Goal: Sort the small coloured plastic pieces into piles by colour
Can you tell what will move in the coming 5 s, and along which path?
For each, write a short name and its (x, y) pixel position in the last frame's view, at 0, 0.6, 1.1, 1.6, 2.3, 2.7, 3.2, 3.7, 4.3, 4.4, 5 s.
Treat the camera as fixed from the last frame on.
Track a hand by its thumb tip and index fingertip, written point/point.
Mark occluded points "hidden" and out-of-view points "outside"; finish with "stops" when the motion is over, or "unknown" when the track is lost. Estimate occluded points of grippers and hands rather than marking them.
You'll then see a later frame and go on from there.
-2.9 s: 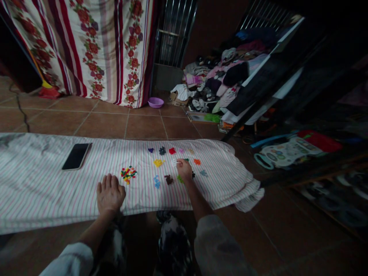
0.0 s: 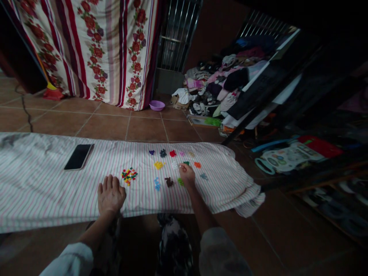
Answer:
small dark green plastic piece: hidden hidden hidden hidden hidden (136, 173) (137, 174) (168, 161) (184, 163) (184, 163) hidden
right hand: (182, 168)/(179, 165) (181, 170)/(177, 167) (180, 171)/(177, 167) (180, 168)/(178, 164) (138, 175)/(135, 173) (138, 175)/(135, 174) (140, 174)/(137, 173) (169, 162)/(167, 160) (188, 161)/(185, 163) (188, 161)/(185, 163) (168, 164)/(164, 162)

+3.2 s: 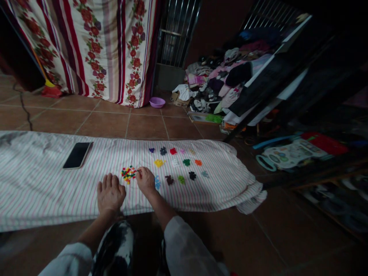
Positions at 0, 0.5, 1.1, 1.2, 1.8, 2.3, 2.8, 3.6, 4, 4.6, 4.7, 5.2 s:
small dark green plastic piece: (136, 172) (168, 158) (184, 161) (184, 161) hidden hidden hidden hidden hidden hidden hidden hidden
small dark green plastic piece: hidden hidden hidden hidden hidden hidden (134, 173) (142, 172) (176, 162) (187, 158) stops
right hand: (139, 172)/(137, 171) (169, 160)/(167, 158) (188, 158)/(185, 160) (188, 159)/(185, 161) (168, 161)/(164, 160) (136, 176)/(133, 173) (136, 175)/(133, 173) (144, 176)/(142, 172) (178, 165)/(174, 161) (190, 160)/(185, 158) stops

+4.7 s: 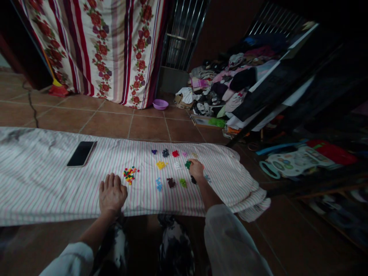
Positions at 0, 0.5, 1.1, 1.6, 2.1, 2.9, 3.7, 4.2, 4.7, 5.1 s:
small white plastic piece: hidden hidden hidden hidden hidden hidden (132, 173) (133, 174) (161, 164) (179, 168)
right hand: (192, 164)/(187, 161) (193, 164)/(187, 161) (192, 163)/(188, 161) (193, 163)/(191, 160) (156, 176)/(151, 173) (136, 176)/(131, 172) (134, 175)/(133, 172) (134, 175)/(133, 174) (163, 166)/(162, 163) (181, 169)/(180, 167)

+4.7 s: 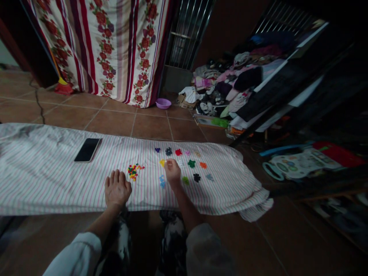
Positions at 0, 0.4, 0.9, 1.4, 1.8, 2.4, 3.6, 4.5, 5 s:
small white plastic piece: (165, 162) (182, 167) (182, 166) hidden hidden hidden hidden hidden hidden
small red plastic piece: (144, 167) (144, 167) (144, 167) (144, 167) (144, 167) (143, 169) (181, 151) hidden hidden
right hand: (166, 164)/(166, 161) (184, 167)/(182, 166) (184, 167)/(182, 165) (146, 177)/(140, 175) (144, 171)/(143, 165) (145, 171)/(144, 171) (183, 151)/(180, 149) (156, 165)/(151, 162) (141, 169)/(140, 168)

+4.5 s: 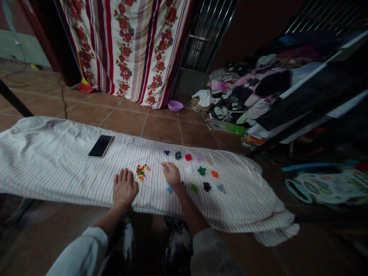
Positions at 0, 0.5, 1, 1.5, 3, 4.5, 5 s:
small orange plastic piece: hidden (146, 169) (149, 169) (175, 167) hidden hidden hidden
right hand: (165, 168)/(160, 165) (149, 170)/(148, 170) (150, 172)/(148, 171) (176, 170)/(174, 166) (209, 172)/(205, 170) (151, 173)/(148, 173) (154, 177)/(150, 177)

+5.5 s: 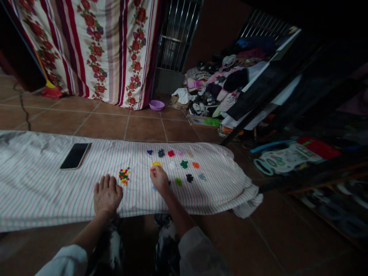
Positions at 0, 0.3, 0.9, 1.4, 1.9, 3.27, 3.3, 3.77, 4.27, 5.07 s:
small orange plastic piece: (151, 169) (171, 167) (198, 164) (197, 164) (194, 163) hidden hidden hidden hidden hidden
small yellow plastic piece: hidden hidden hidden hidden hidden (129, 172) (129, 172) (140, 165) (163, 161) (158, 163)
right hand: (153, 172)/(151, 171) (172, 169)/(170, 167) (200, 164)/(197, 163) (200, 164)/(196, 162) (197, 163)/(194, 161) (130, 172)/(128, 172) (130, 172)/(129, 173) (142, 169)/(139, 168) (166, 162)/(160, 160) (157, 166)/(158, 162)

